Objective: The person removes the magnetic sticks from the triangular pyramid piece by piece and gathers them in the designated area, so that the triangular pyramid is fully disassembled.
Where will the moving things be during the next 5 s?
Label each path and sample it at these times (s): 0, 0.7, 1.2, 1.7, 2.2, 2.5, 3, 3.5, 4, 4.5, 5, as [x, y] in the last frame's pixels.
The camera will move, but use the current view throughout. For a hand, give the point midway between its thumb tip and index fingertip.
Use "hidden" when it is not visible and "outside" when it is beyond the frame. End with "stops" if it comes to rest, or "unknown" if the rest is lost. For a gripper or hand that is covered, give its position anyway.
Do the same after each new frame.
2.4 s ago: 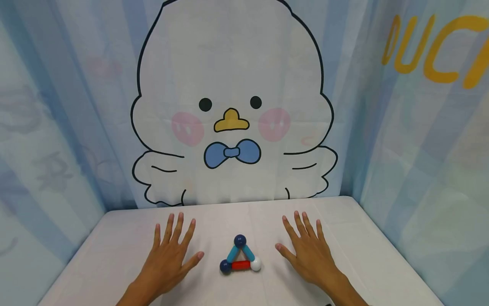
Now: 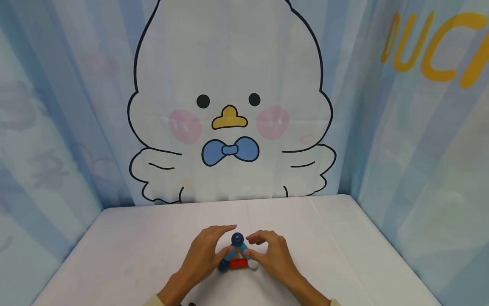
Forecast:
dark blue magnetic ball: [238, 239] [238, 239] [233, 236] [228, 233] [222, 232] [217, 232] [209, 236] [205, 243] [206, 250] [210, 252] [212, 252]
dark blue magnetic ball: [223, 265] [223, 265] [223, 265] [223, 265] [223, 265] [223, 265] [223, 265] [224, 268] [229, 270] [233, 271] [236, 270]
light blue magnetic stick: [230, 253] [230, 253] [228, 252] [225, 250] [222, 249] [220, 248] [216, 251] [214, 256] [217, 259] [221, 262] [224, 261]
light blue magnetic stick: [245, 251] [245, 249] [246, 247] [249, 247] [253, 246] [257, 250] [264, 254] [267, 257] [272, 257] [275, 256] [278, 256]
red magnetic stick: hidden hidden hidden hidden [230, 236] [228, 235] [223, 238] [219, 242] [220, 245] [223, 247] [226, 247]
red magnetic stick: [238, 263] [238, 263] [238, 263] [238, 263] [238, 263] [238, 263] [238, 263] [239, 264] [243, 263] [247, 264] [249, 264]
lime green magnetic stick: hidden hidden hidden [231, 249] [231, 249] [231, 249] [231, 249] [229, 252] [232, 253] [235, 255] [238, 256]
left hand: [236, 237] [241, 238] [238, 236] [232, 233] [227, 232] [224, 232] [216, 235] [210, 243] [211, 250] [214, 253] [218, 252]
right hand: [246, 243] [244, 246] [245, 245] [249, 246] [252, 246] [257, 248] [265, 253] [269, 258] [273, 258] [264, 253] [237, 242]

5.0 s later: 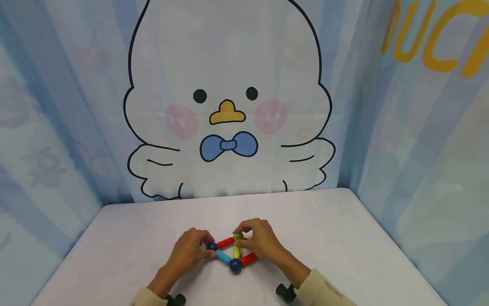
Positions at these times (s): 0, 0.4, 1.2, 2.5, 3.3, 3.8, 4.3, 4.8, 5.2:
dark blue magnetic ball: [212, 247] [212, 247] [212, 247] [212, 248] [178, 230] [164, 223] stops
red magnetic stick: [225, 242] [224, 243] [226, 231] stops
left hand: [217, 247] [217, 247] [217, 247] [217, 247] [183, 229] [169, 222] [168, 224] [166, 223] [182, 218]
right hand: [236, 238] [225, 241] [226, 229] [225, 253] [226, 253] [226, 254] [226, 254] [228, 245] [239, 229]

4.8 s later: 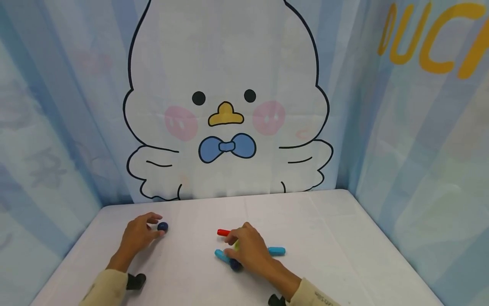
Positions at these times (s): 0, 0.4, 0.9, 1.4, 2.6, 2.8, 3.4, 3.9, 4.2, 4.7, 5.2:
red magnetic stick: [225, 233] [225, 233] [225, 233] [225, 236] [207, 236] [198, 238] [158, 252] [128, 258] [117, 264] stops
left hand: [165, 224] [181, 219] [220, 230] [224, 237] [207, 237] [197, 238] [157, 252] [128, 258] [118, 264] [121, 261] [156, 252]
right hand: [226, 245] [237, 230] [237, 232] [236, 231] [237, 231] [237, 231] [237, 232] [238, 232] [238, 232] [237, 232] [238, 238]

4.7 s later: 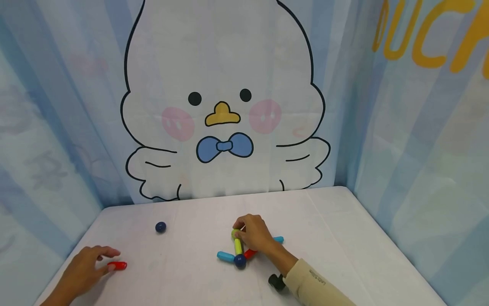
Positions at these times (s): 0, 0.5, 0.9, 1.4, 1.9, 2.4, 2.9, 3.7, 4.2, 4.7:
light blue magnetic stick: [225, 257] [225, 257] [225, 257] [225, 257] [224, 256] [220, 257] [192, 259] [136, 275] [110, 282] [108, 282]
left hand: [122, 261] [156, 251] [191, 253] [223, 254] [229, 258] [223, 258] [196, 260] [142, 272] [117, 284] [119, 280]
right hand: [236, 230] [236, 236] [238, 251] [239, 258] stops

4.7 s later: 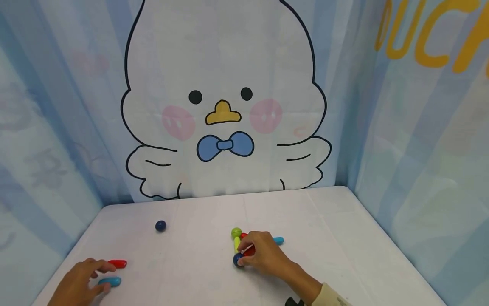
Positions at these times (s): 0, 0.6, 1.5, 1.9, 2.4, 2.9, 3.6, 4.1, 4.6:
dark blue magnetic ball: [238, 260] [238, 260] [243, 266] stops
lime green magnetic ball: [236, 233] [236, 233] [231, 240] [230, 240] [230, 242] [230, 241] [213, 235] [185, 224] [179, 220]
left hand: [119, 279] [176, 253] [233, 240] [234, 241] [234, 242] [234, 241] [217, 235] [190, 224] [183, 220]
right hand: [239, 255] [248, 235] [244, 240] [243, 241] [244, 235] [244, 238] [243, 265] stops

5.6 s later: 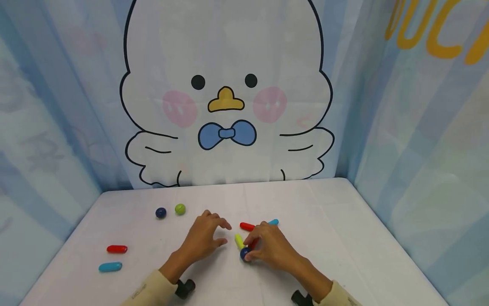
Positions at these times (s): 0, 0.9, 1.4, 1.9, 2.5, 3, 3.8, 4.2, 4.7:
dark blue magnetic ball: [246, 254] [244, 251] [244, 251] [244, 250] [244, 250] [244, 250] [243, 249] [235, 243] [234, 241]
lime green magnetic stick: [239, 241] [231, 247] [230, 250] [211, 250] [162, 247] [147, 248] stops
left hand: [230, 234] [233, 247] [231, 250] [212, 249] [166, 248] [150, 248] [196, 243] [230, 243] [244, 242]
right hand: [245, 250] [245, 249] [244, 248] [245, 248] [245, 249] [244, 247] [258, 233] stops

